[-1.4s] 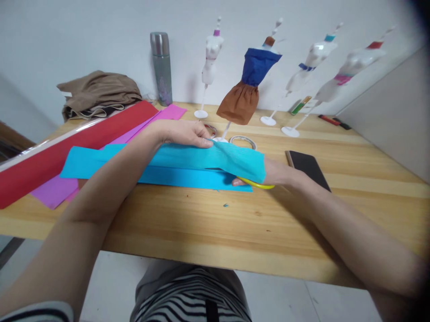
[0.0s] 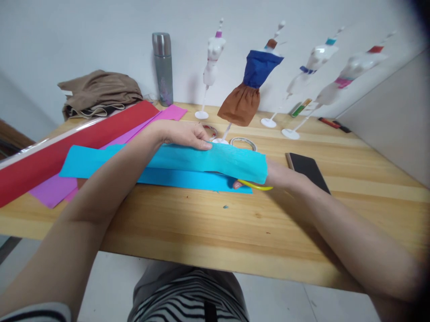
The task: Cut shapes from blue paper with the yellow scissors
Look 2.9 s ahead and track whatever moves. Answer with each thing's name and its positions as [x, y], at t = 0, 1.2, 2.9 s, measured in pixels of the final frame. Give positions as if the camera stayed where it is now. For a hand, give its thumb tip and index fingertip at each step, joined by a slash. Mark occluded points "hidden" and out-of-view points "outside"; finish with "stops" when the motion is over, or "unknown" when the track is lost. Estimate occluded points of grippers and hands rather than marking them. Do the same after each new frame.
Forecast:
yellow-handled scissors: [244, 182] [239, 178] [231, 177]
left hand: [214, 153]/[198, 156] [215, 151]/[199, 156] [189, 157]/[184, 149]
right hand: [230, 187]/[215, 153] [226, 184]/[210, 152] [218, 182]/[206, 161]

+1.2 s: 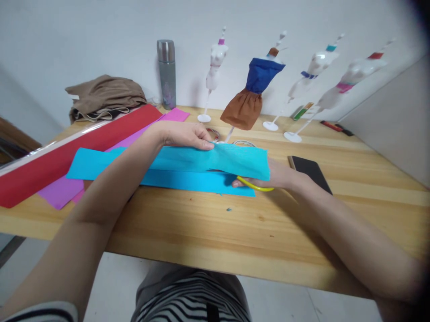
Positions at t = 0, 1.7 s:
left hand: [219, 155]/[203, 159] [193, 160]/[188, 152]
right hand: [229, 187]/[213, 155] [221, 184]/[209, 164]

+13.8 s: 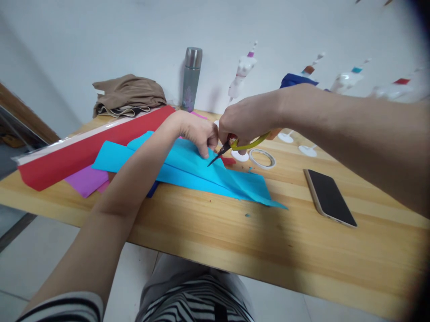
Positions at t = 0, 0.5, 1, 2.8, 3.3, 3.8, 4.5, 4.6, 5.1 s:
yellow-handled scissors: hidden [231, 147] [231, 148] [278, 167] [282, 165] [292, 162] [319, 152] [331, 152] [266, 188]
small blue paper piece: [247, 186] [247, 186] [247, 186] [250, 189] [247, 188] [251, 188] [270, 181] [259, 170] [251, 148]
left hand: [204, 156]/[202, 156] [202, 157]/[199, 152] [204, 157]/[200, 155] [212, 189]/[221, 200] [214, 183]/[217, 188] [225, 214]/[216, 204] [225, 160]/[227, 163] [227, 149]/[230, 151] [231, 141]/[233, 143]

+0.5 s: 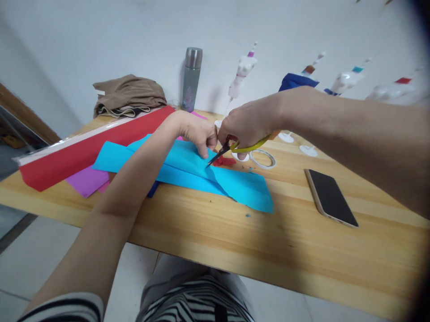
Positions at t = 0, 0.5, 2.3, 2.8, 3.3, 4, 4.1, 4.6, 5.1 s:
yellow-handled scissors: [232, 147] [231, 148] [279, 168] [283, 165] [292, 162] [320, 152] [332, 152] [267, 188] [249, 176]
small blue paper piece: [245, 189] [245, 189] [250, 189] [248, 188] [251, 188] [271, 181] [260, 170] [251, 148] [250, 147]
left hand: [203, 157]/[199, 152] [205, 157]/[201, 155] [212, 189]/[221, 200] [214, 183]/[217, 188] [226, 214]/[216, 204] [225, 160]/[228, 163] [227, 150]/[230, 151] [231, 141]/[234, 143] [235, 140]/[235, 143]
right hand: [220, 131]/[237, 139] [215, 143]/[232, 147] [264, 179]/[262, 170] [268, 173]/[264, 168] [276, 171]/[269, 163] [296, 165]/[290, 159] [318, 165]/[301, 159] [260, 205]/[239, 187] [241, 181]/[233, 168]

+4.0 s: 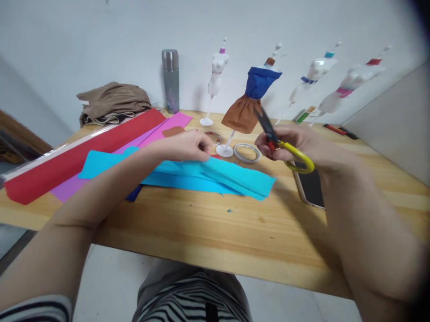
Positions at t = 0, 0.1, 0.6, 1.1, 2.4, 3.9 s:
yellow-handled scissors: [282, 144] [291, 144] [240, 184] [229, 173] [223, 171] [222, 171]
small blue paper piece: [235, 177] [227, 167] [220, 146] [221, 144] [223, 149] [225, 147]
left hand: [201, 159]/[203, 162] [202, 149]/[204, 150] [205, 140]/[207, 142] [208, 139]/[209, 142] [217, 141]/[213, 141] [211, 140]/[210, 140]
right hand: [260, 159]/[260, 152] [276, 157]/[269, 152] [233, 200]/[217, 184] [222, 178]/[215, 166] [212, 171]/[216, 166] [218, 170]/[218, 171]

